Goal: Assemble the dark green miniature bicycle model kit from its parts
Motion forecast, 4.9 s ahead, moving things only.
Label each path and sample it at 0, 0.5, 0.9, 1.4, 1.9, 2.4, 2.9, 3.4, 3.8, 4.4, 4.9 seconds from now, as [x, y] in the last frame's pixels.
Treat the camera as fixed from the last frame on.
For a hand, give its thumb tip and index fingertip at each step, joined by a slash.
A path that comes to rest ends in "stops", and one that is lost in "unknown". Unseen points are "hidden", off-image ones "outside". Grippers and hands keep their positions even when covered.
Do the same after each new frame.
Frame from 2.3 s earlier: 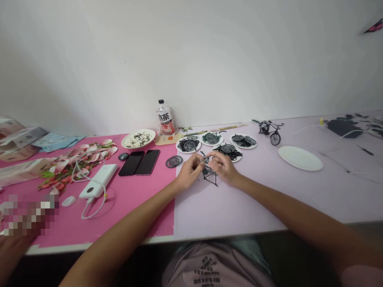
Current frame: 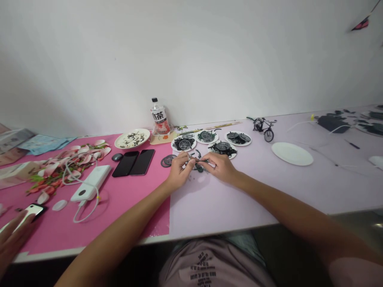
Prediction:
left hand: [195, 159]/[199, 165] [192, 159]/[193, 157] [195, 156]/[191, 156] [196, 157]/[192, 154] [194, 155]/[192, 155] [189, 153]/[192, 154] [200, 158]/[192, 153] [201, 159]/[193, 154] [200, 162]/[193, 152] [194, 157]/[193, 158] [196, 158]/[192, 159]
right hand: [200, 163]/[201, 163] [202, 159]/[205, 161] [202, 159]/[205, 161] [203, 157]/[206, 159] [204, 156]/[207, 156] [203, 157]/[205, 158] [203, 158]/[204, 161] [203, 158]/[204, 164] [204, 158]/[205, 163] [203, 159]/[203, 163] [204, 159]/[203, 162]

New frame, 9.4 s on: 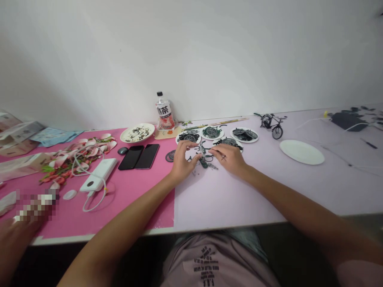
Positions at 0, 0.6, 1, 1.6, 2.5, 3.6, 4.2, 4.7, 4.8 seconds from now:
left hand: [201, 154]/[197, 147] [199, 153]/[198, 150] [203, 153]/[195, 153] [204, 154]/[195, 154] [198, 150]/[196, 153] [205, 154]/[196, 150] [207, 164]/[203, 152] [202, 160]/[203, 151] [203, 160]/[203, 151]

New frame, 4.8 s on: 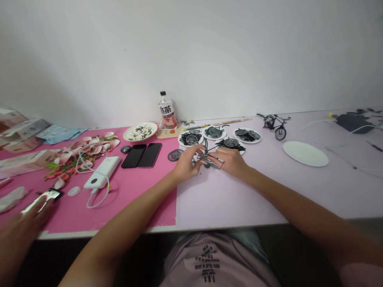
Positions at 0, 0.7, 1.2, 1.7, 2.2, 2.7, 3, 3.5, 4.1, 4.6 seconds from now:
dark green miniature bicycle frame: [206, 155] [206, 153] [207, 157] [207, 160] [209, 160] [210, 162] [209, 162] [210, 164] [208, 158] [208, 157]
left hand: [205, 160]/[205, 150] [203, 155]/[200, 141] [206, 157]/[209, 154] [210, 157]/[208, 156] [209, 151]/[204, 153] [209, 149]/[203, 156] [209, 149]/[203, 156] [210, 152]/[204, 158] [208, 150]/[204, 152] [207, 155]/[210, 153]
right hand: [210, 157]/[208, 159] [213, 156]/[208, 159] [210, 159]/[216, 166] [208, 160]/[218, 167] [210, 159]/[212, 147] [213, 158]/[210, 144] [212, 158]/[209, 144] [214, 159]/[209, 152] [213, 154]/[213, 147] [215, 155]/[212, 154]

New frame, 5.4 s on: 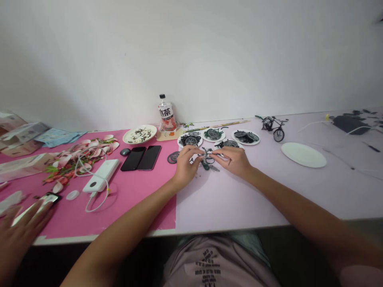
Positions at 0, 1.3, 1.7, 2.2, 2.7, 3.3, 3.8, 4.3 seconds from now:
left hand: [203, 155]/[204, 154] [205, 157]/[203, 157] [192, 146]/[191, 150] [192, 148]/[191, 152] [189, 148]/[190, 150] [192, 149]/[193, 152] [201, 153]/[202, 156] [164, 149]/[160, 152]
right hand: [212, 156]/[211, 155] [213, 151]/[213, 153] [210, 156]/[208, 155] [203, 172]/[198, 169] [209, 162]/[207, 159] [209, 159]/[204, 159] [208, 159]/[210, 163] [211, 156]/[216, 164]

